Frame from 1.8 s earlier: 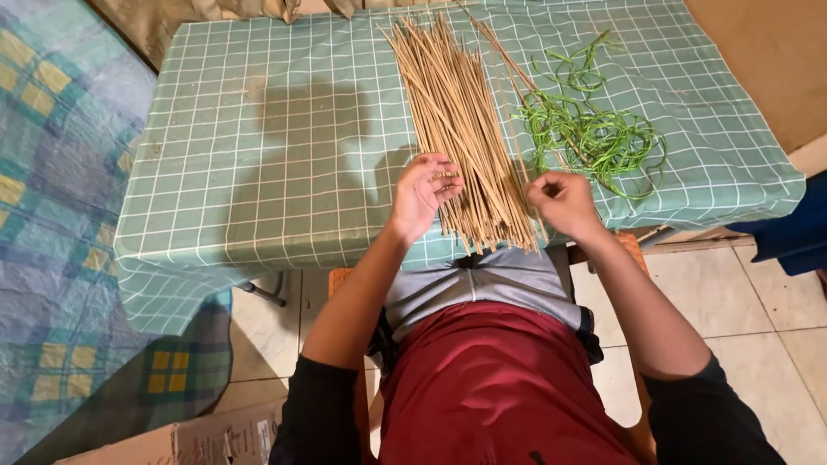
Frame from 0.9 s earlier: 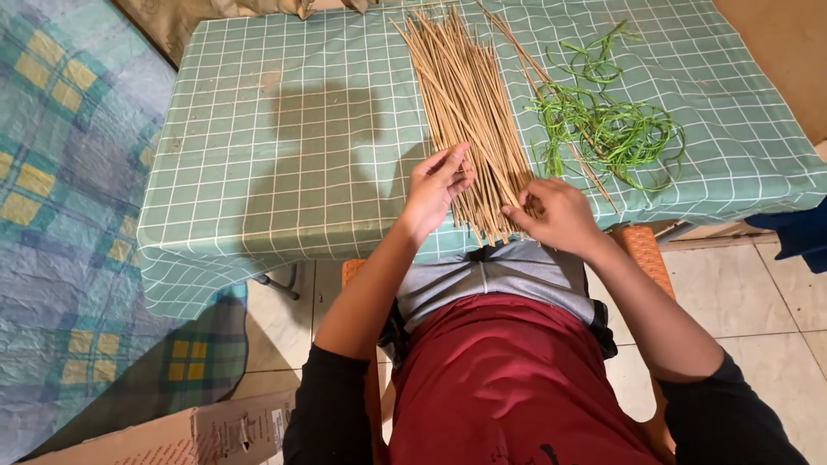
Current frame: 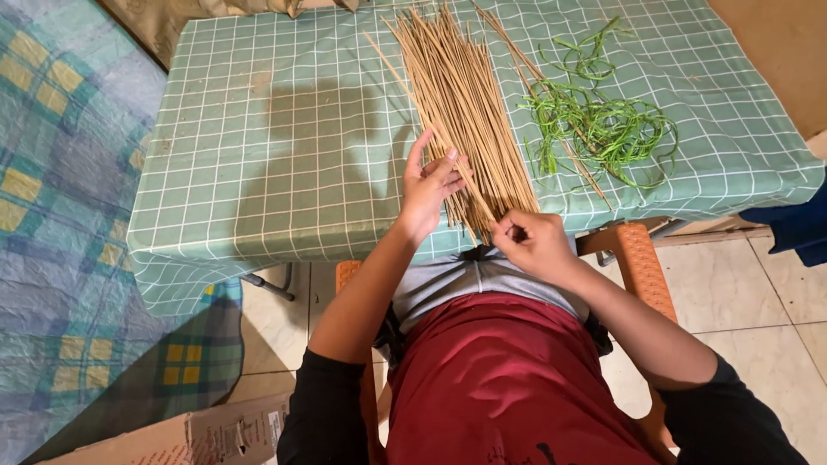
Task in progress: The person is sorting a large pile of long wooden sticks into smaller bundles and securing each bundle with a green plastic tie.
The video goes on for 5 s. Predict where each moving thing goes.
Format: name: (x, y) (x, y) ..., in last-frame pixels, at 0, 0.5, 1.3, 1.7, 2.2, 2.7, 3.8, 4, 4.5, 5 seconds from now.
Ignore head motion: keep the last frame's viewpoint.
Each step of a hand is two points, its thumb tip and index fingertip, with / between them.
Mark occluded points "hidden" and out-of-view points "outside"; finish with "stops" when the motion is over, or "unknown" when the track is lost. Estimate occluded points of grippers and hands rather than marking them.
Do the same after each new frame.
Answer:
small bundle of wooden sticks: (439, 139) (448, 145) (450, 134) (450, 135) (440, 138) (439, 136) (424, 137) (411, 139) stops
left hand: (452, 153)/(433, 134) (449, 151)/(458, 149) (449, 152)/(463, 156) (450, 152)/(465, 152) (450, 146)/(461, 145) (441, 146)/(454, 143) (443, 154)/(444, 150) (432, 152)/(431, 143) (433, 156)/(434, 150) (420, 150)/(430, 142)
right hand: (490, 229)/(500, 241) (486, 251)/(481, 240) (520, 200)/(523, 202) (519, 202)/(522, 201) (518, 216)/(521, 221) (482, 247)/(481, 244) (498, 208)/(511, 208) (504, 202)/(509, 202) (520, 203)/(523, 207) (488, 239)/(494, 242)

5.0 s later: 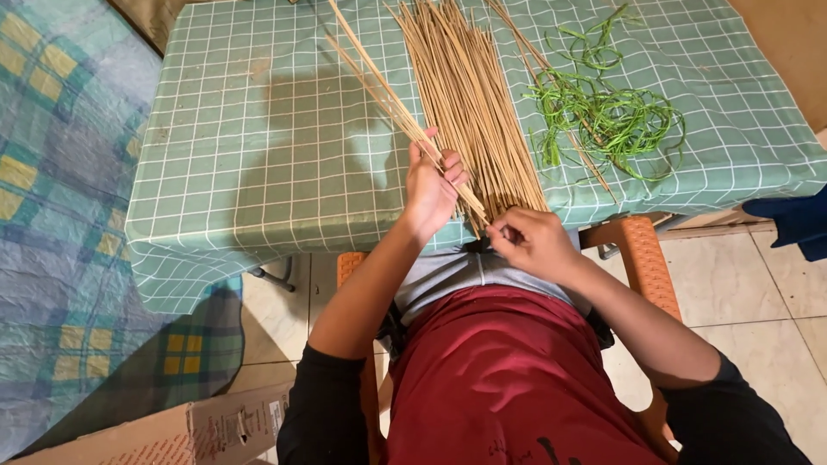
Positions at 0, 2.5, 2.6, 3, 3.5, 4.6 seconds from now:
small bundle of wooden sticks: (416, 132) (418, 116) (422, 115) (429, 126) (438, 134) (439, 123)
left hand: (422, 141)/(433, 132) (433, 142)/(451, 142) (437, 145)/(452, 142) (445, 149)/(456, 149) (446, 149)/(458, 150) (457, 153)/(469, 150)

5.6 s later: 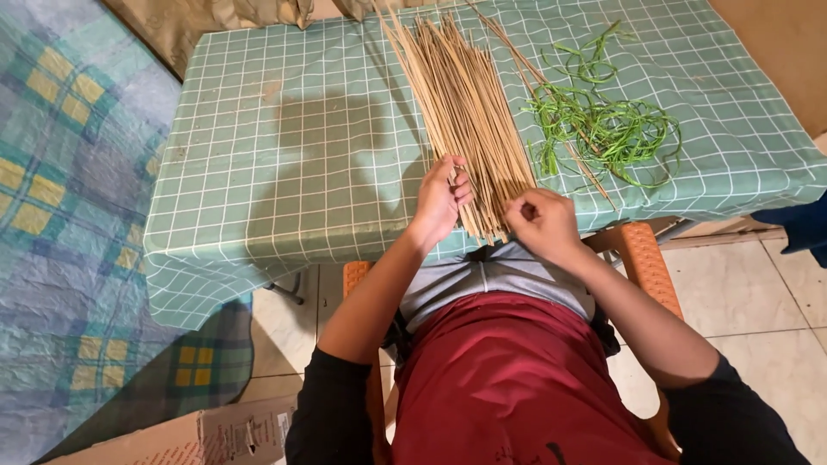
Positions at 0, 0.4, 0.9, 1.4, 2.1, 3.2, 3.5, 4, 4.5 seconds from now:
left hand: (445, 155)/(461, 161) (453, 159)/(468, 166) (447, 158)/(450, 147) (446, 157)/(461, 163) (448, 154)/(465, 169) (425, 148)/(447, 166) (426, 148)/(446, 167) (474, 156)/(472, 169) (452, 155)/(460, 168)
right hand: (509, 205)/(516, 212) (496, 245)/(499, 256) (481, 254)/(492, 252) (518, 214)/(532, 215) (485, 233)/(495, 239) (486, 238)/(483, 211) (498, 220)/(497, 216) (503, 260)/(495, 258) (504, 253)/(501, 254)

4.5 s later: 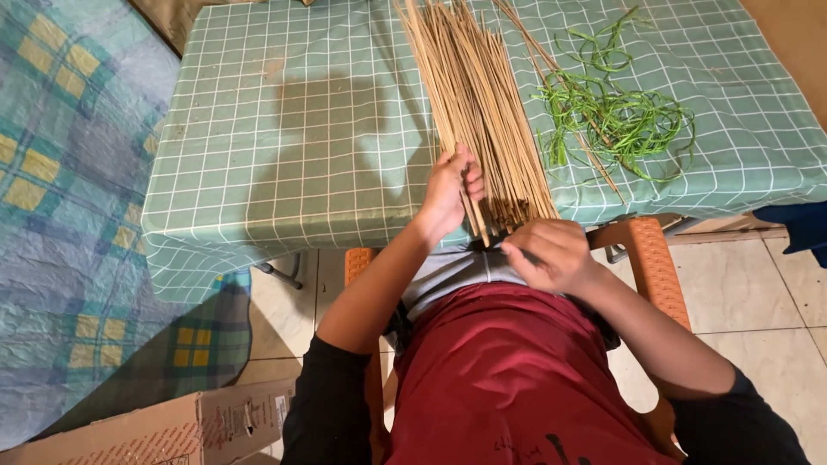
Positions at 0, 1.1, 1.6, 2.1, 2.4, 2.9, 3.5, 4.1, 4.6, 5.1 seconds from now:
small bundle of wooden sticks: (445, 127) (437, 117) (440, 122) (435, 119) (433, 116) (437, 113) (479, 124) (454, 121) (449, 110) (439, 111)
left hand: (460, 144)/(467, 158) (449, 142)/(458, 159) (446, 144)/(458, 162) (439, 140)/(453, 164) (440, 141)/(454, 163) (443, 142)/(459, 160) (482, 155)/(494, 175) (441, 145)/(473, 176) (442, 143)/(466, 174) (432, 136)/(452, 167)

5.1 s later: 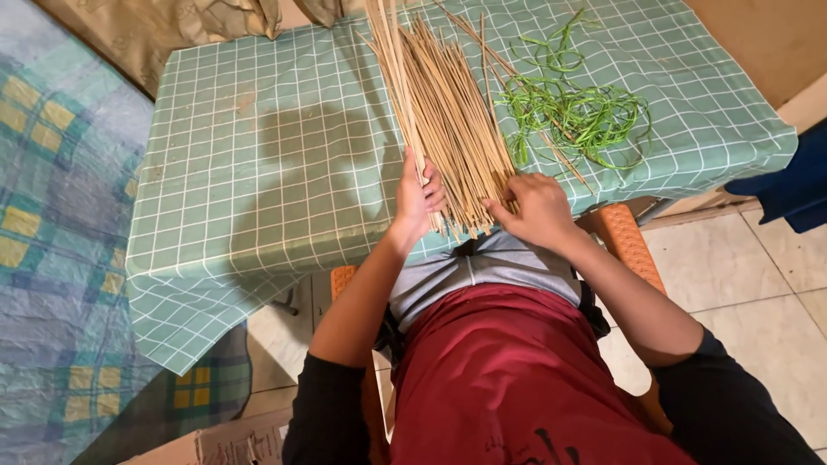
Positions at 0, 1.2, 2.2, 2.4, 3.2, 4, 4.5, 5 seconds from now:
small bundle of wooden sticks: (408, 123) (418, 125) (422, 118) (419, 118) (415, 121) (414, 126) (418, 115) (408, 87)
left hand: (404, 147)/(428, 175) (413, 152)/(436, 177) (416, 153)/(442, 176) (415, 153)/(442, 176) (424, 150)/(449, 166) (430, 155)/(440, 168) (418, 138)/(440, 159) (404, 104)/(428, 125)
right hand: (488, 203)/(510, 202) (501, 192)/(503, 201) (510, 188)/(511, 197) (510, 186)/(509, 197) (511, 179)/(506, 189) (490, 163)/(489, 175) (491, 148)/(491, 158) (474, 107)/(475, 117)

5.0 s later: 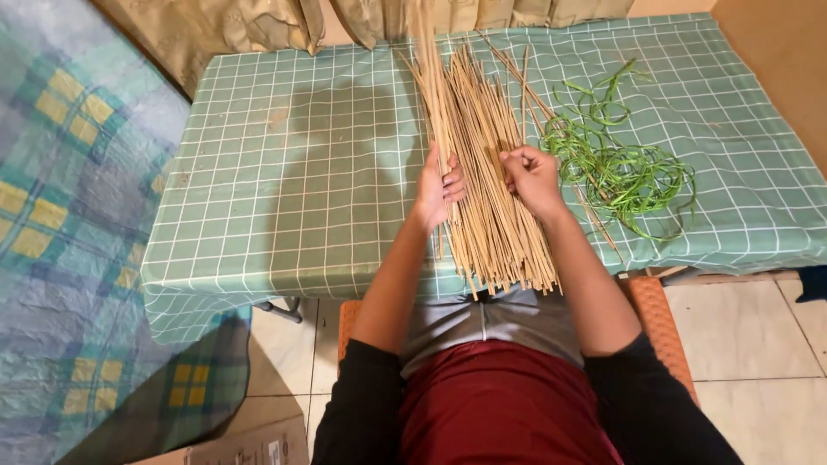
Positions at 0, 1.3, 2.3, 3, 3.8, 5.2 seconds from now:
small bundle of wooden sticks: (439, 127) (421, 145) (444, 159) (435, 166) (445, 170) (440, 174)
left hand: (433, 143)/(455, 167) (435, 153)/(441, 174) (460, 178)/(464, 192) (447, 170)/(458, 180) (458, 176)/(466, 183) (453, 173)/(459, 186)
right hand: (504, 155)/(504, 165) (516, 159)/(515, 164) (484, 176)/(485, 194) (477, 189)/(486, 194) (475, 191)/(477, 185) (486, 185)/(487, 188)

